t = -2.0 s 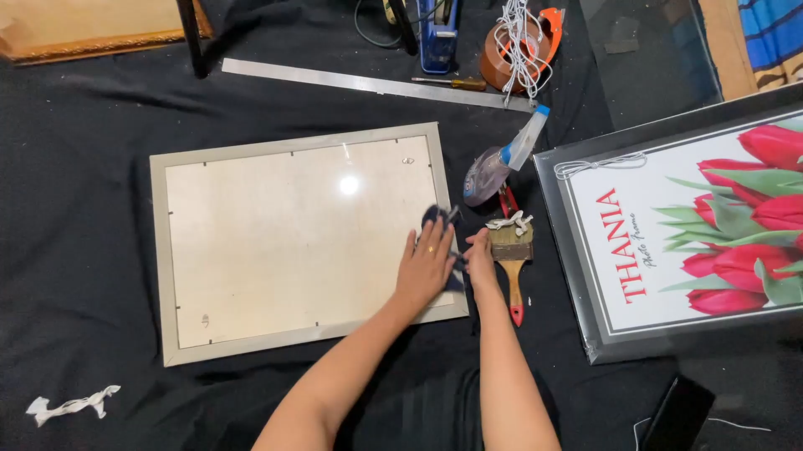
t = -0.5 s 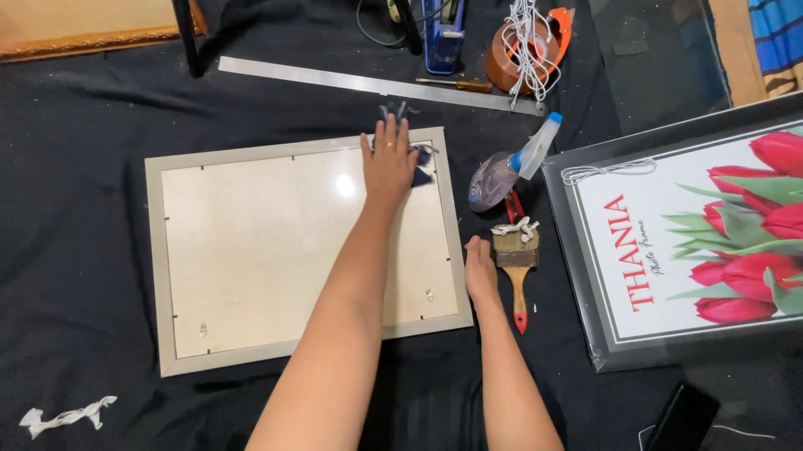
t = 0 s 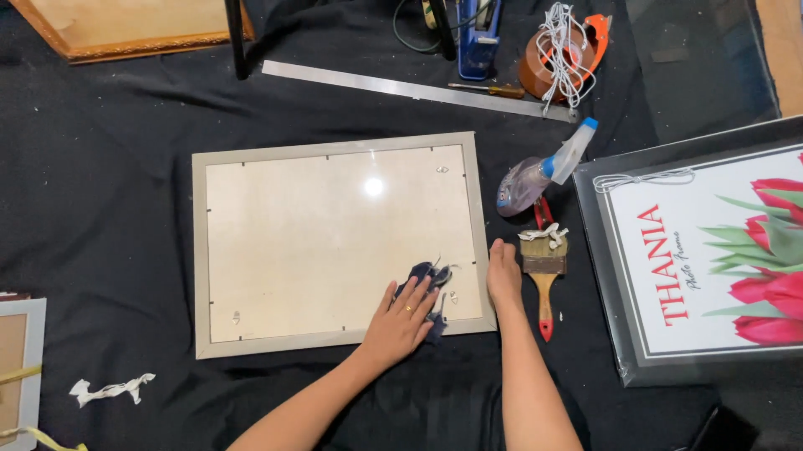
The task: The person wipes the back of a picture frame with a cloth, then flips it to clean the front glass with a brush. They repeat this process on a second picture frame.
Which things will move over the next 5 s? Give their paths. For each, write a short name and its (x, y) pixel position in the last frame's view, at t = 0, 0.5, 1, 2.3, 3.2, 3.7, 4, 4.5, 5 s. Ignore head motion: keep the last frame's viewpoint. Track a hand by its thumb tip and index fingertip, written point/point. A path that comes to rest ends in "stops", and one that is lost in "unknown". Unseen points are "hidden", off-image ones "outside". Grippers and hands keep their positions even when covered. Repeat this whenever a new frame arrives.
dark navy cloth rag: (425, 297) (380, 160) (388, 296) (352, 219) (338, 265) (323, 203) (336, 300) (312, 168) (315, 289)
left hand: (434, 323)/(438, 290) (393, 167)/(378, 137) (405, 318)/(400, 282) (374, 231)/(353, 198) (350, 283)/(342, 246) (345, 220)/(327, 187) (350, 327)/(345, 288) (334, 173)/(306, 143) (335, 306)/(326, 266)
right hand: (501, 239)/(494, 250) (497, 239)/(494, 248) (502, 239)/(508, 242) (508, 238)/(515, 242) (518, 239)/(522, 245) stops

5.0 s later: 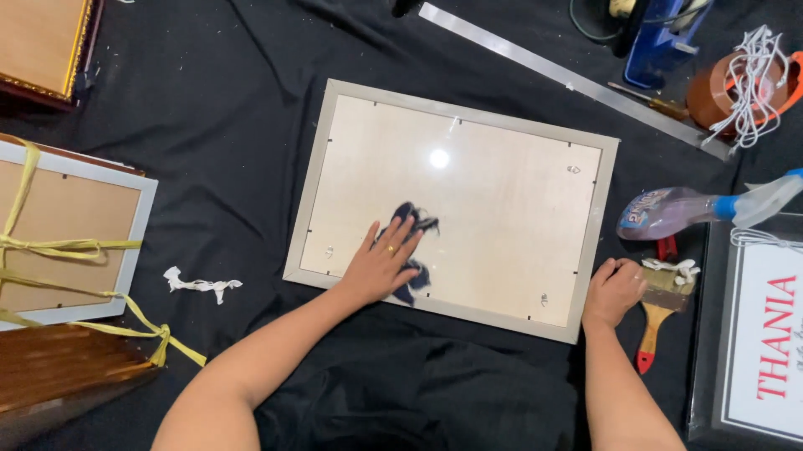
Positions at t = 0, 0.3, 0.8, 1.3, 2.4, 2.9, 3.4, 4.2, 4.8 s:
dark navy cloth rag: (405, 251) (410, 141) (372, 258) (384, 132) (334, 170) (338, 195) (421, 118) (523, 184) (417, 169)
left hand: (420, 274)/(423, 233) (431, 152)/(414, 115) (378, 289)/(387, 250) (404, 141)/(385, 105) (343, 183)/(333, 149) (346, 205)/(342, 169) (445, 123)/(422, 95) (533, 200)/(544, 171) (439, 179)/(418, 153)

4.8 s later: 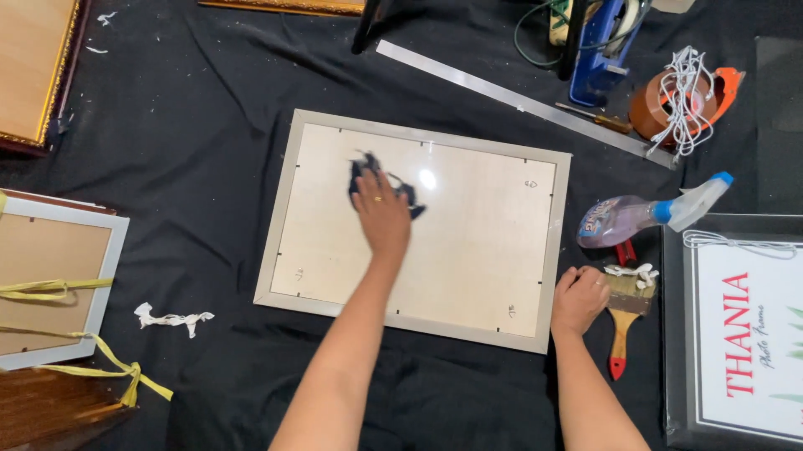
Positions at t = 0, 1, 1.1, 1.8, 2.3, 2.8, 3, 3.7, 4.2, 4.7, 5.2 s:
dark navy cloth rag: (381, 188) (294, 215) (291, 216) (549, 272) (348, 247) (364, 264) (445, 287) (437, 302) (282, 276) (426, 293) (533, 305)
left hand: (404, 197)/(381, 173) (310, 221)/(287, 196) (303, 220)/(278, 199) (565, 305)/(572, 273) (360, 258)/(351, 227) (384, 276)/(360, 252) (463, 302)/(449, 271) (428, 337)/(450, 310) (278, 308)/(294, 278) (417, 336)/(439, 304) (532, 338)/(553, 314)
right hand: (576, 268)/(582, 274) (577, 265)/(582, 271) (577, 265)/(582, 272) (579, 269)/(582, 271) (578, 263)/(582, 267) (582, 308)/(574, 302) (586, 299)/(575, 290) (577, 293)/(558, 290) (582, 290)/(559, 290) (577, 286)/(552, 285) (593, 296)/(570, 290)

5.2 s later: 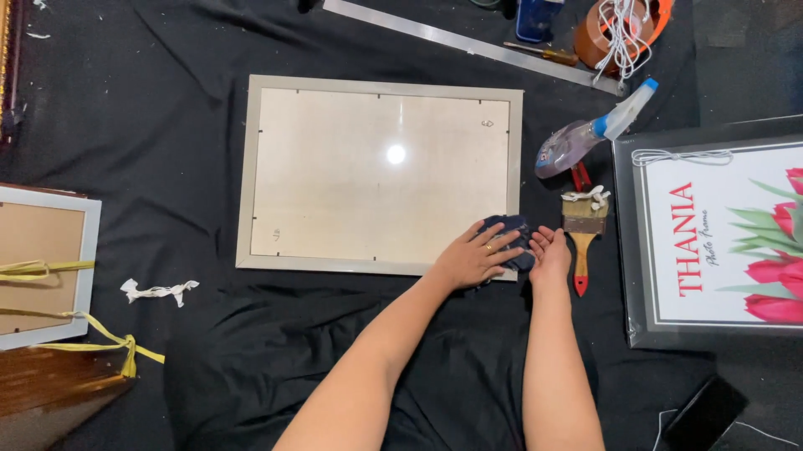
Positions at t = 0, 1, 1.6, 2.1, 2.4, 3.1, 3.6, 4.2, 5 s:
dark navy cloth rag: (506, 243) (355, 198) (475, 199) (351, 190) (360, 192) (469, 208) (364, 236) (430, 199) (282, 170)
left hand: (506, 272)/(524, 248) (380, 195)/(350, 175) (488, 210)/(493, 180) (293, 189)/(276, 161) (264, 197)/(257, 196) (253, 212)/(244, 203) (253, 203)/(246, 195) (263, 203)/(246, 190) (263, 202)/(248, 179)
right hand: (562, 230)/(542, 228) (558, 223)/(534, 221) (556, 224)/(531, 224) (525, 205)/(515, 208) (317, 206)/(332, 176) (462, 217)/(457, 191) (344, 248)/(348, 216) (417, 218)/(408, 194) (264, 185)/(247, 163)

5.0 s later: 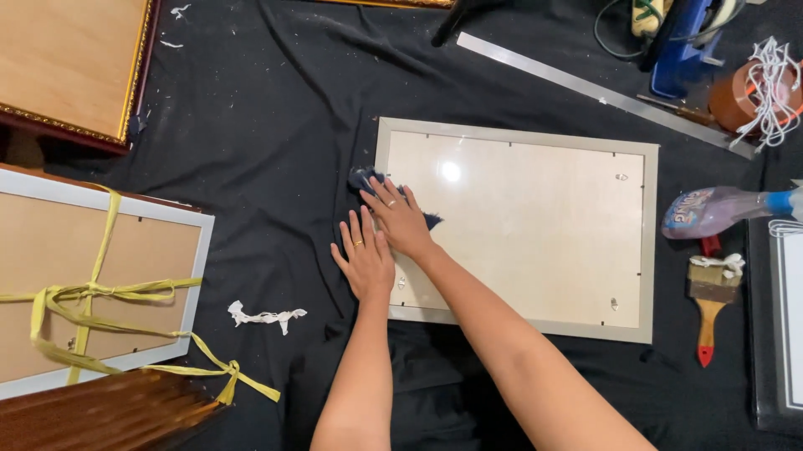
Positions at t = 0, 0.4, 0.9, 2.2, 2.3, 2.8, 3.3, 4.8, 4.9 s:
dark navy cloth rag: (390, 199) (477, 172) (611, 168) (622, 191) (560, 189) (461, 227) (587, 280) (630, 294) (617, 298)
left hand: (380, 233)/(367, 209) (391, 233)/(376, 208) (397, 232)/(377, 207) (373, 254)/(359, 254) (376, 254)/(360, 252) (370, 258)/(358, 250) (352, 254)/(354, 256) (358, 267)/(349, 271) (351, 264)/(348, 271)
right hand: (375, 214)/(361, 190) (469, 183)/(462, 158) (588, 160)/(610, 140) (598, 178)/(625, 165) (537, 181)/(559, 163) (448, 242)/(446, 217) (561, 279)/(588, 267) (605, 290)/(639, 288) (586, 293)/(619, 287)

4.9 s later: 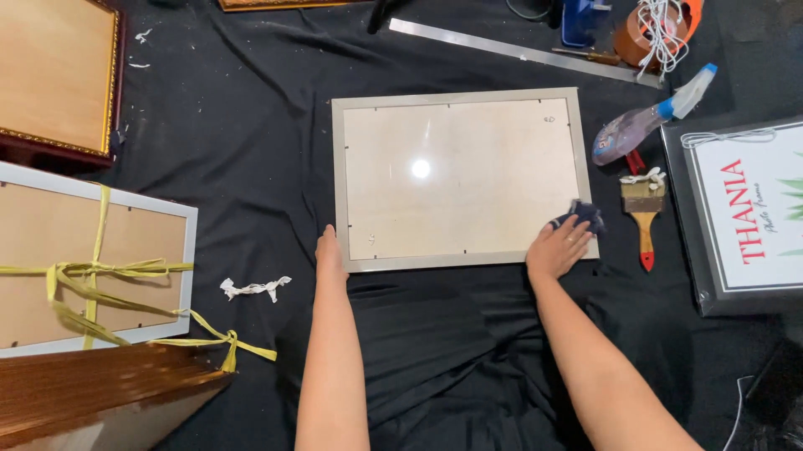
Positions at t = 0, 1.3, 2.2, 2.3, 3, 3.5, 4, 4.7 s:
dark navy cloth rag: (576, 225) (454, 190) (580, 147) (564, 146) (399, 109) (571, 117) (444, 202) (368, 182)
left hand: (329, 226)/(329, 238) (373, 204)/(347, 201) (421, 229)/(384, 192) (421, 228)/(383, 191) (420, 226)/(384, 189) (422, 229)/(383, 191) (394, 219)/(384, 197) (390, 193)/(368, 167)
right hand: (548, 226)/(575, 215) (432, 194)/(441, 170) (562, 143)/(580, 125) (539, 138)/(560, 122) (382, 119)/(379, 96) (550, 119)/(569, 101) (428, 212)/(436, 188) (532, 213)/(545, 194)

